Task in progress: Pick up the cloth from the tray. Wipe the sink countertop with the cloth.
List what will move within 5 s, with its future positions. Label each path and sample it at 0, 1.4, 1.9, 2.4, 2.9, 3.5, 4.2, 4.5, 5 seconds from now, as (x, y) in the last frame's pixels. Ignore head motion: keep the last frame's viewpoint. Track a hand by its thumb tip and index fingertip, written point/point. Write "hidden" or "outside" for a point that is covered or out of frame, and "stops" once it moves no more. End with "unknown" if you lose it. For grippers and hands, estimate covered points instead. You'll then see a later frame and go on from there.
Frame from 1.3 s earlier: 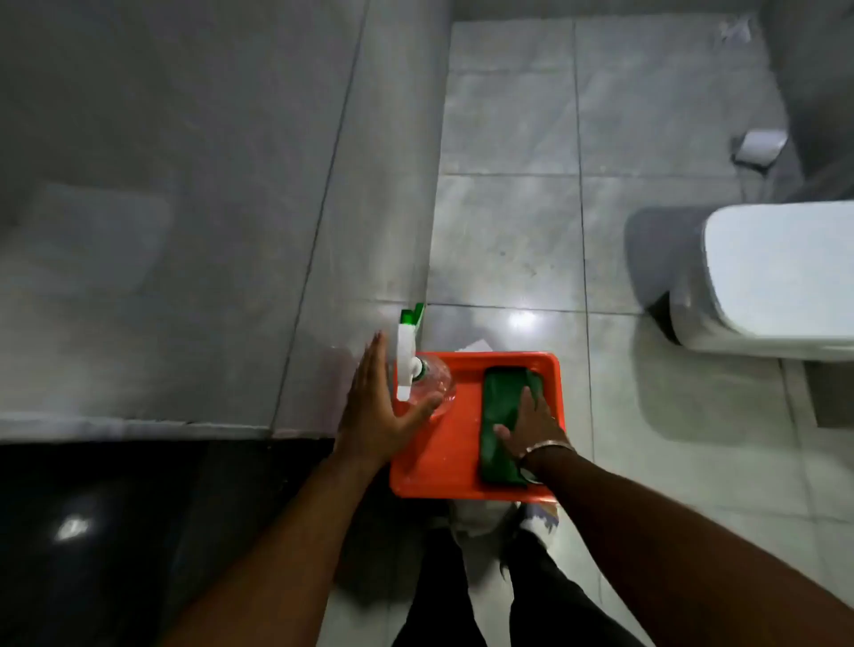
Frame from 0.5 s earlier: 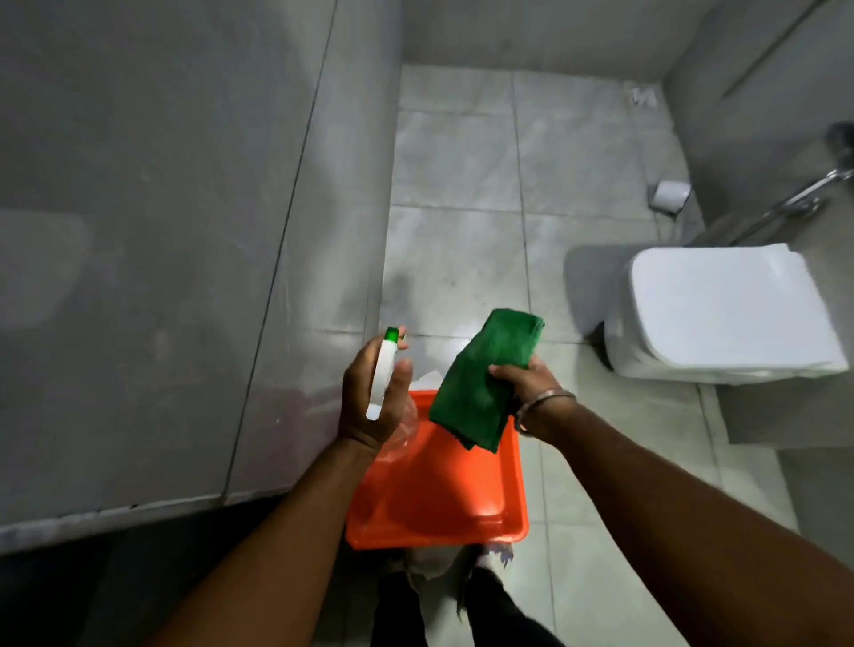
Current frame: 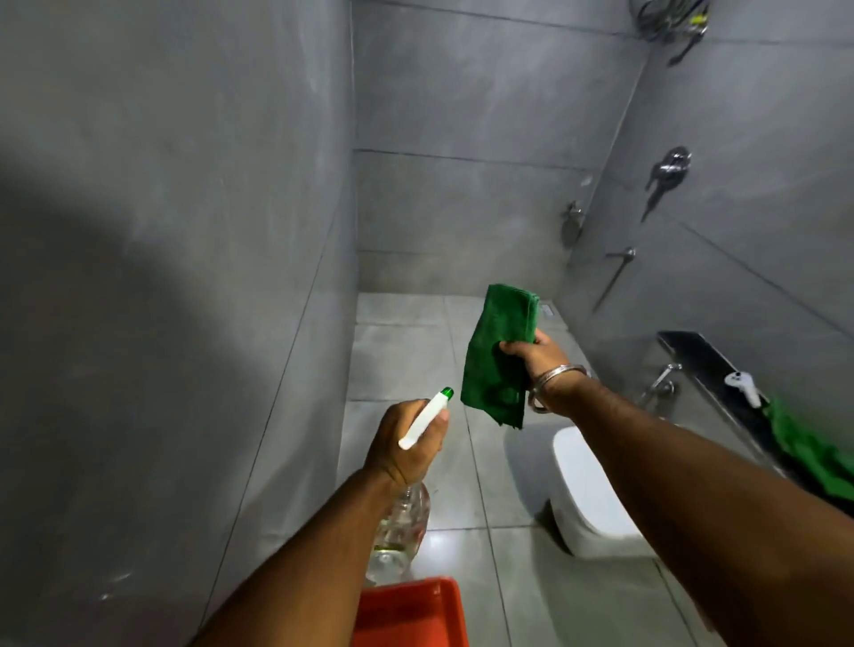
folded green cloth: (499, 355) (467, 545) (471, 582) outside outside outside outside outside outside
clear spray bottle with white and green trigger: (404, 496) (354, 620) outside outside stops
left hand: (446, 411)/(448, 428) (380, 571)/(375, 549) (372, 641)/(343, 606) outside outside outside outside outside outside
right hand: (500, 347)/(500, 333) (468, 532)/(465, 511) (469, 562)/(461, 547) outside outside outside outside outside outside

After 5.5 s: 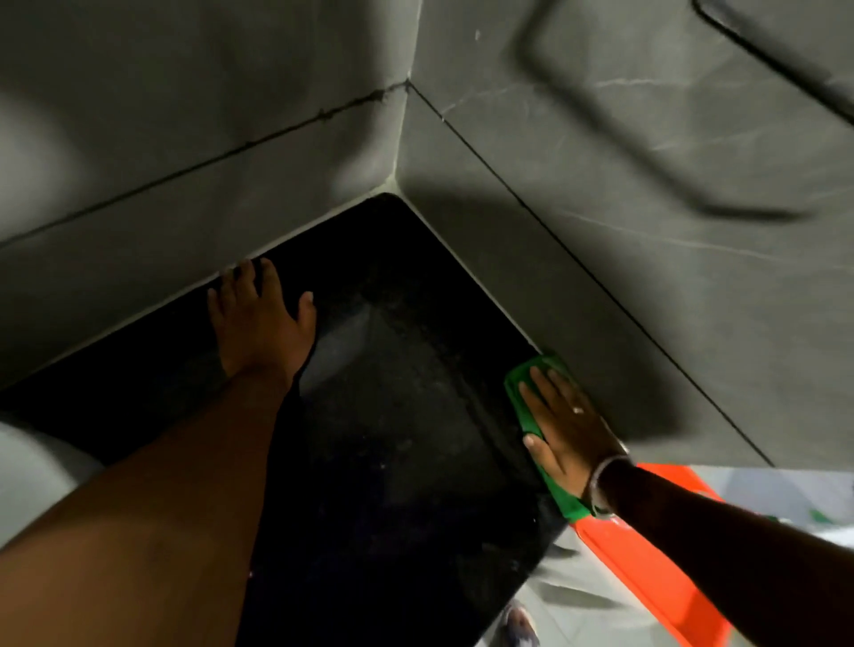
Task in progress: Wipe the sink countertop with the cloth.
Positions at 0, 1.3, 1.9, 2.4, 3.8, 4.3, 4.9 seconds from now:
folded green cloth: (558, 435) (572, 469) (513, 544) outside outside outside outside
left hand: (304, 298)/(257, 266) (319, 559)/(292, 515) (323, 555)/(296, 510) outside/(289, 636) outside outside outside
right hand: (529, 436)/(524, 386) (537, 490)/(538, 433) (485, 567)/(480, 509) outside outside outside outside

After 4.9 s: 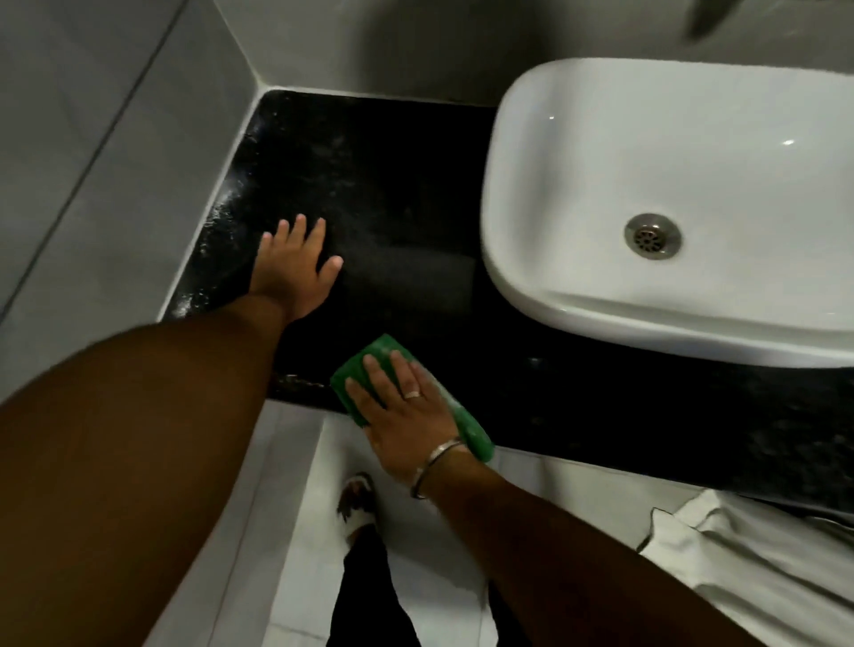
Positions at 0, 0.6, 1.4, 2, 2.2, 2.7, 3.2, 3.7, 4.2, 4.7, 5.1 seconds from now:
folded green cloth: (411, 404) (304, 349) (349, 199) (317, 151) (317, 151) (330, 147) (292, 198) (224, 314) (263, 225) (265, 326) (210, 354)
left hand: (335, 260)/(314, 221) (274, 241)/(274, 208) (274, 240)/(260, 204) (272, 240)/(260, 206) (278, 216)/(265, 185) (337, 115)/(309, 92) (303, 160)/(275, 138) (231, 279)/(204, 264) (268, 193)/(235, 174) (288, 286)/(246, 263) (208, 342)/(177, 326)
right hand: (368, 430)/(353, 384) (259, 351)/(262, 308) (319, 185)/(331, 155) (358, 164)/(386, 145) (368, 170)/(383, 145) (364, 166)/(387, 149) (360, 169)/(386, 146) (355, 170)/(380, 145) (358, 167)/(387, 145) (354, 170)/(387, 148) (356, 169)/(391, 152)

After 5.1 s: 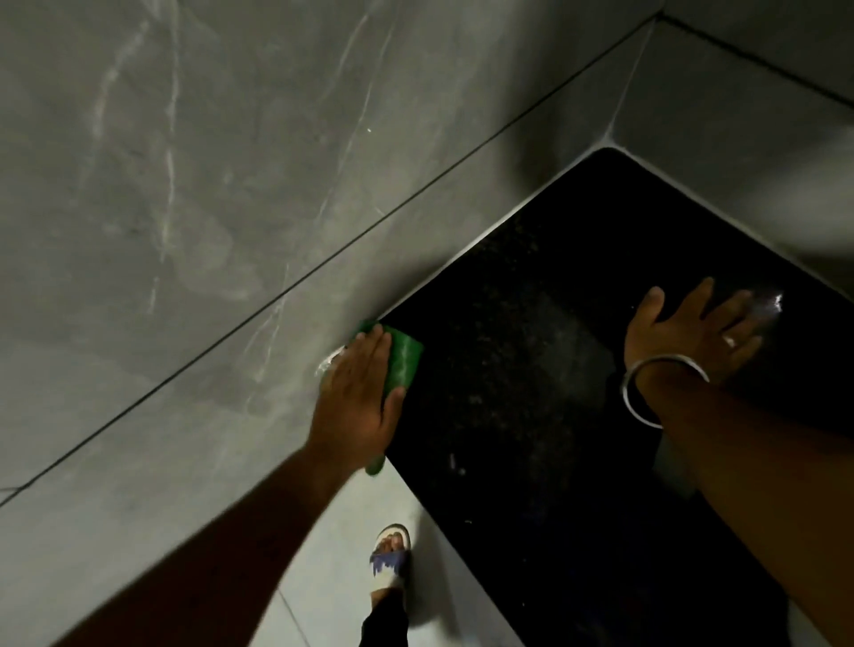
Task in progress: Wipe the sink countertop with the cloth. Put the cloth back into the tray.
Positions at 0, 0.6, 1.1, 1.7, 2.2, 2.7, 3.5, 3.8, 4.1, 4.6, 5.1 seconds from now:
folded green cloth: (384, 390) (416, 462) (532, 615) (544, 517) (390, 407) (389, 422) (516, 511) (514, 524) (516, 538) outside hidden
left hand: (393, 387)/(375, 344) (404, 484)/(437, 448) outside/(604, 620) (610, 555)/(617, 485) (403, 369)/(375, 334) (388, 382)/(339, 366) (559, 567)/(591, 515) (488, 533)/(479, 446) (466, 525)/(480, 497) outside unknown
right hand: (655, 295)/(705, 293) (656, 294)/(711, 289) (658, 291)/(709, 286) (655, 293)/(708, 286) (655, 293)/(711, 286) (652, 292)/(710, 286) (667, 313)/(705, 297) (571, 496)/(608, 494) (560, 581)/(588, 571) outside unknown

